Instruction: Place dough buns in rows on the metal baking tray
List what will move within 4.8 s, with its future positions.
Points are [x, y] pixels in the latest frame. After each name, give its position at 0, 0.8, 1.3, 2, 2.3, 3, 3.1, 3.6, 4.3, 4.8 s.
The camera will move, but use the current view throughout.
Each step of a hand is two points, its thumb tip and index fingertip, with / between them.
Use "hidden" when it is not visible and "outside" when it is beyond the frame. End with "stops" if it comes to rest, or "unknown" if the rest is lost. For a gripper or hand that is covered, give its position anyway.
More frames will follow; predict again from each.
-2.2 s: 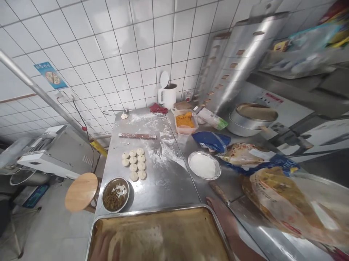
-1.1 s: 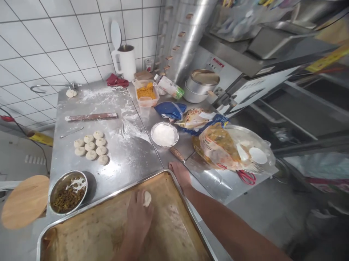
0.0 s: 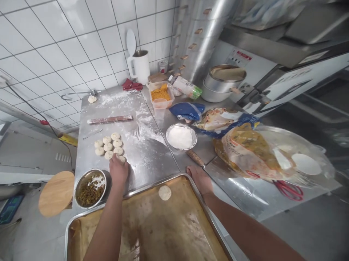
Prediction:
pleated dough bun: [122, 159] [174, 219] stops
pleated dough bun: [109, 154] [109, 154] [111, 154] [176, 251] [187, 254] [186, 249] stops
pleated dough bun: [118, 151] [118, 151] [118, 151] [118, 151] [118, 151] [120, 150] [120, 152] outside hidden hidden
left hand: [126, 161]/[117, 153] [184, 227]/[178, 208] [117, 155]/[104, 146] [174, 257]/[175, 235] outside/[188, 244] [125, 152]/[114, 143] [124, 153]/[115, 146] outside [180, 250]/[175, 225] [125, 143]/[114, 138]

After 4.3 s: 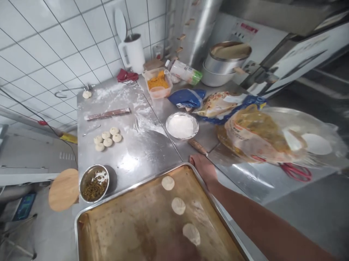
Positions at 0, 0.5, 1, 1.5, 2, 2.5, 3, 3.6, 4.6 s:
pleated dough bun: [117, 138] [119, 136] [148, 199] [150, 192] stops
pleated dough bun: [108, 142] [108, 142] [108, 142] [108, 142] [108, 139] [154, 215] [160, 215] stops
pleated dough bun: [115, 130] [115, 130] [115, 130] [115, 130] [115, 130] [115, 130] [115, 130] [119, 131] [168, 244]
left hand: [187, 236]/[180, 212] [124, 137]/[113, 133] [150, 198]/[144, 186] [151, 194]/[142, 185] [115, 141]/[103, 135] [155, 216]/[150, 204] [156, 210]/[149, 196] [121, 136]/[120, 127] [169, 254]/[169, 233]

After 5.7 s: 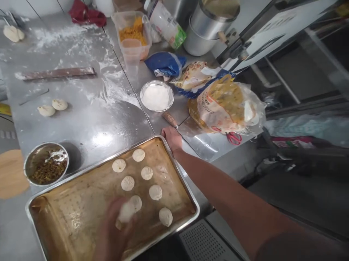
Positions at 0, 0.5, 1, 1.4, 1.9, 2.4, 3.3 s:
pleated dough bun: [139, 154] [139, 154] [140, 155] [148, 155] [151, 149] stops
pleated dough bun: [147, 173] [147, 173] [147, 173] [147, 173] [149, 174] [161, 168] [161, 166]
pleated dough bun: [155, 192] [155, 192] [155, 192] [155, 192] [155, 192] [155, 192] [176, 185]
pleated dough bun: [127, 211] [146, 231] [149, 231] stops
left hand: [129, 212]/[125, 198] [147, 233]/[149, 219] [149, 167]/[143, 154] [150, 158]/[152, 150] [152, 168]/[149, 158] [161, 171]/[165, 161] [173, 188]/[179, 178]

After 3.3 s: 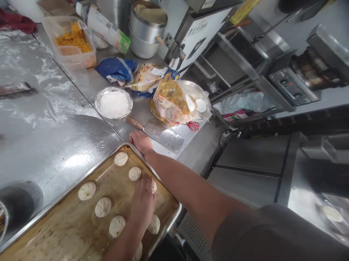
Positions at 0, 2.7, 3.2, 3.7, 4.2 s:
pleated dough bun: [103, 207] [116, 193] stops
pleated dough bun: [117, 226] [117, 226] [117, 224] [135, 205] [132, 204]
left hand: [150, 191]/[153, 178] [115, 199]/[112, 187] [121, 218]/[113, 209] [133, 210]/[132, 196] [136, 251]/[141, 234]

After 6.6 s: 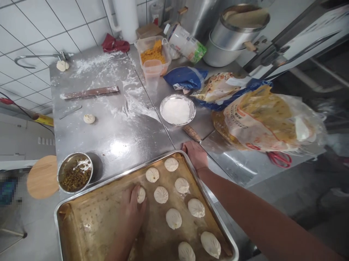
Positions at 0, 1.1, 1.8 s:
pleated dough bun: [89, 119] [95, 170] [157, 247]
left hand: [143, 198]/[142, 186] [103, 170]/[95, 162] [157, 254]/[162, 240]

